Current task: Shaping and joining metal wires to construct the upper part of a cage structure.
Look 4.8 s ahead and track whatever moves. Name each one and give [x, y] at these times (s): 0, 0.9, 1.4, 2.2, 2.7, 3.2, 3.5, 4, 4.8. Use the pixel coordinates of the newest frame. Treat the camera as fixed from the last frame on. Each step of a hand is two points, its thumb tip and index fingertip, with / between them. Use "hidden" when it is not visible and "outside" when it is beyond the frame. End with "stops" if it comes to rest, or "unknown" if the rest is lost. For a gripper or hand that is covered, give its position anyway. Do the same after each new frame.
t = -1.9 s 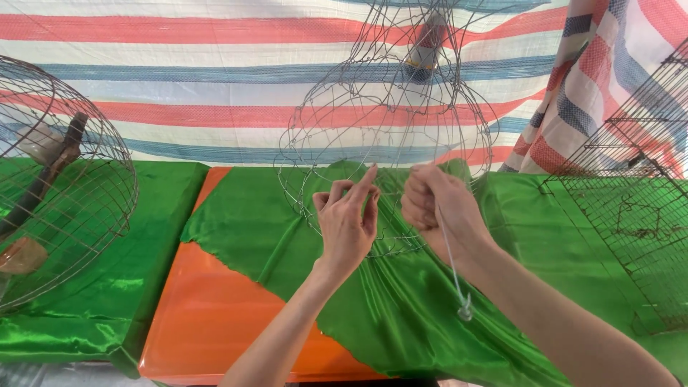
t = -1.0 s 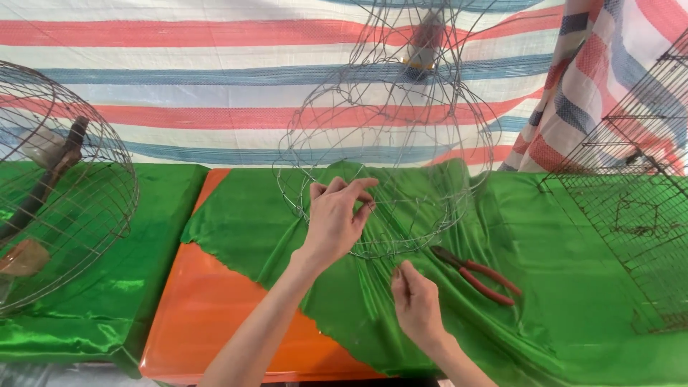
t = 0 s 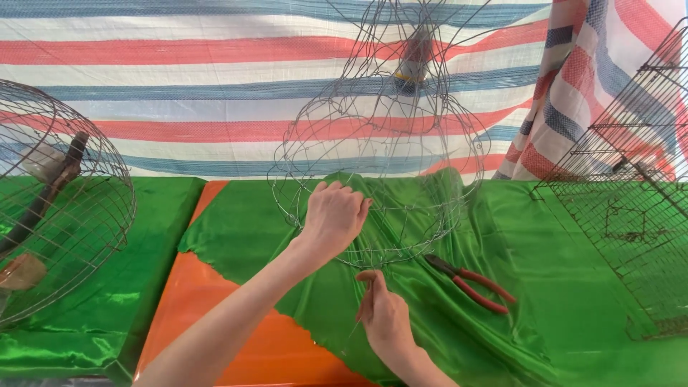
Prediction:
dome-shaped silver wire cage frame: [381, 153] [379, 150] [377, 150] [375, 150] [380, 148] [377, 140] [375, 137] [382, 144] [378, 147]
thin silver wire strand: [369, 286] [355, 280] [358, 282] [358, 277] [362, 275] [361, 267] [359, 267] [357, 281] [345, 277]
left hand: [370, 200]/[353, 216] [366, 199]/[352, 215] [354, 205]/[357, 205] [350, 212]/[357, 196] [366, 243]/[373, 242] [378, 240]/[379, 236] [377, 248]/[380, 246] [379, 264]/[376, 266] [356, 266]/[352, 247]
right hand: [370, 302]/[359, 281] [364, 271]/[359, 262] [370, 280]/[362, 269] [373, 279]/[359, 269] [356, 275]/[368, 265] unknown

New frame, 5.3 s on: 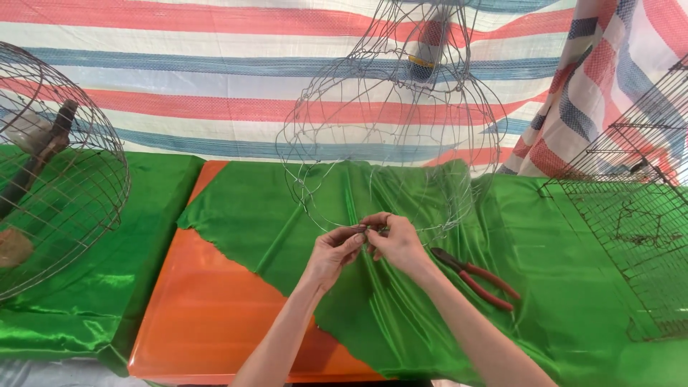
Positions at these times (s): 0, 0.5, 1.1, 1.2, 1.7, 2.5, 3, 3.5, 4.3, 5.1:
dome-shaped silver wire cage frame: [392, 131] [394, 128] [394, 126] [393, 126] [398, 132] [402, 130] [394, 124] [394, 123] [399, 124] [401, 120]
thin silver wire strand: [357, 238] [361, 227] [362, 223] [364, 221] [363, 224] [368, 216] [362, 209] [362, 208] [367, 213] [359, 216]
left hand: [364, 237]/[362, 230] [367, 231]/[365, 226] [368, 227]/[364, 222] [366, 224]/[363, 219] [360, 228]/[358, 223] [365, 220]/[364, 214] [367, 211]/[365, 207] [366, 213]/[365, 209] [365, 220]/[366, 214] [345, 241]/[348, 228]
right hand: [367, 232]/[363, 223] [364, 222]/[366, 217] [367, 220]/[374, 209] [371, 226]/[381, 203] [474, 246]/[469, 231] [424, 241]/[415, 222] [365, 204]/[368, 198] [363, 202]/[367, 202] [368, 205]/[372, 205] [377, 177]/[381, 178]

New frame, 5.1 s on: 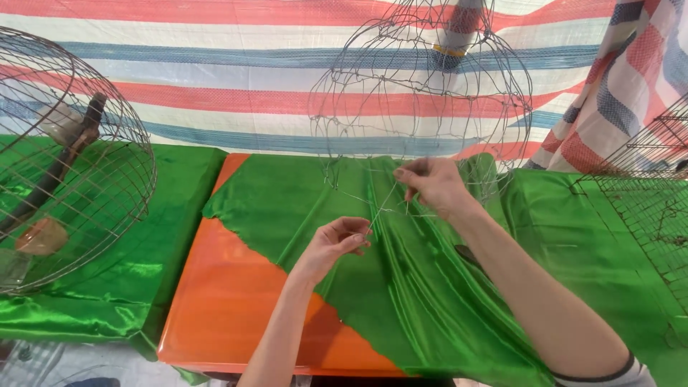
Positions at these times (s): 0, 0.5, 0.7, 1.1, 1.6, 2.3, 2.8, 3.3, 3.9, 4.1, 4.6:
left hand: [363, 237]/[366, 223] [366, 224]/[372, 202] [370, 223]/[376, 208] [371, 224]/[378, 205] [374, 222]/[379, 206] [377, 217]/[378, 209] stops
right hand: [398, 173]/[402, 173] [397, 174]/[402, 174] [396, 174]/[401, 174] [398, 174]/[402, 175] [399, 173]/[402, 175] [399, 175]/[405, 178] [399, 176]/[405, 178] [399, 178]/[401, 179] [438, 199]/[437, 169] [486, 193]/[483, 175] [471, 189]/[487, 183]

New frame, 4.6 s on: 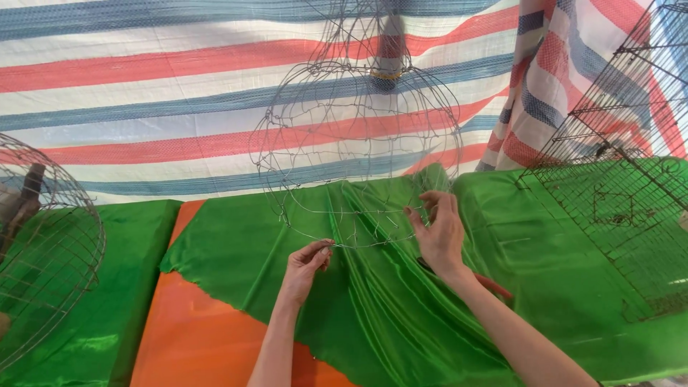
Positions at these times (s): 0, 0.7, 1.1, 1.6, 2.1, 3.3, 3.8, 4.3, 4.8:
thin silver wire strand: [334, 242] [332, 241] [332, 238] [332, 236] [335, 237] [340, 229] [339, 226] [328, 208] [327, 205]
left hand: [327, 250]/[329, 242] [326, 250]/[328, 241] [326, 249]/[329, 240] [327, 248]/[331, 239] [329, 247]/[332, 240] [334, 243]/[337, 231] [326, 256]/[327, 241] [302, 222]/[307, 205] [327, 226]/[313, 196]
right hand: [409, 207]/[423, 199] [348, 221]/[354, 200] [339, 213]/[345, 202] [338, 213]/[345, 209] [344, 207]/[349, 208] [347, 197]/[349, 200] [351, 192]/[354, 194] [351, 187]/[359, 187] [348, 189]/[355, 188]

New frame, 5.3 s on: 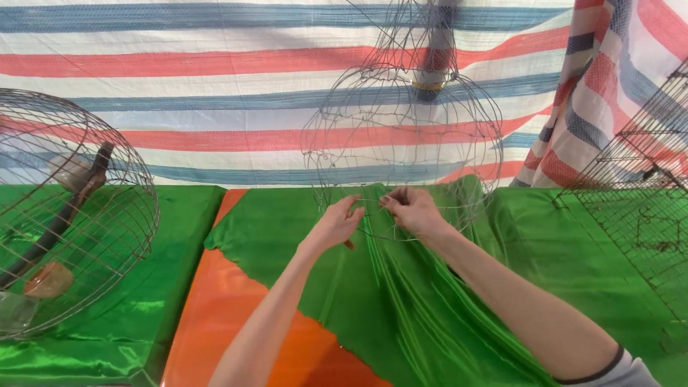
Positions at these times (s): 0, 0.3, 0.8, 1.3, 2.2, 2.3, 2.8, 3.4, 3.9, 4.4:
thin silver wire strand: [369, 204] [368, 216] [373, 211] [363, 211] [363, 212] [365, 213] [369, 214] [369, 209] [358, 216] [375, 219]
left hand: [362, 212]/[359, 198] [365, 222]/[364, 233] [365, 201]/[375, 219] [347, 222]/[347, 216] [337, 231]/[339, 227] [340, 226]/[345, 224] [354, 220]/[354, 216] [355, 200]/[358, 200] [356, 240]/[361, 238] [360, 204]/[361, 206]
right hand: [385, 200]/[386, 202] [381, 200]/[384, 204] [385, 199]/[384, 201] [387, 194]/[387, 196] [391, 190]/[392, 194] [391, 192]/[392, 195] [388, 196]/[389, 201] [384, 207]/[383, 213] [380, 216]/[378, 221] [381, 229]/[379, 233]

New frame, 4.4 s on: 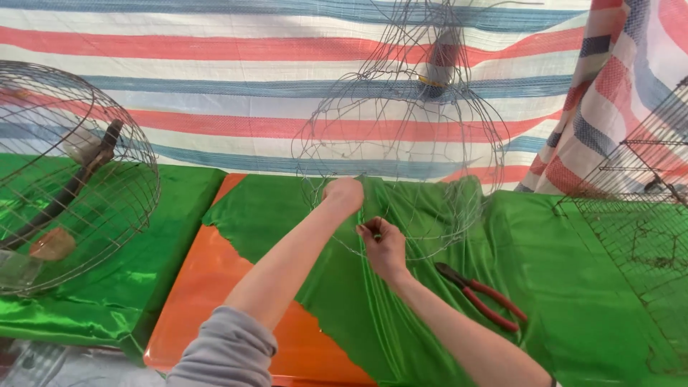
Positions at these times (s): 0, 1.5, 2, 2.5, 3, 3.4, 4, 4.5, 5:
thin silver wire strand: [359, 216] [355, 228] [358, 225] [364, 231] [365, 252] [354, 255] [373, 260] [367, 248] [373, 243]
left hand: [348, 199]/[349, 201] [359, 197]/[356, 196] [368, 192]/[367, 189] [357, 219]/[364, 208] [358, 265]/[363, 254] [357, 269]/[341, 249] [370, 282]/[369, 294] [357, 254]/[357, 256] [368, 250]/[375, 240]
right hand: [361, 227]/[359, 231] [357, 247]/[358, 247] [359, 248]/[358, 250] [358, 245]/[358, 250] [364, 246]/[362, 249] [362, 243]/[364, 245] [372, 222]/[368, 229] [376, 215]/[374, 230] [379, 228]/[381, 211]

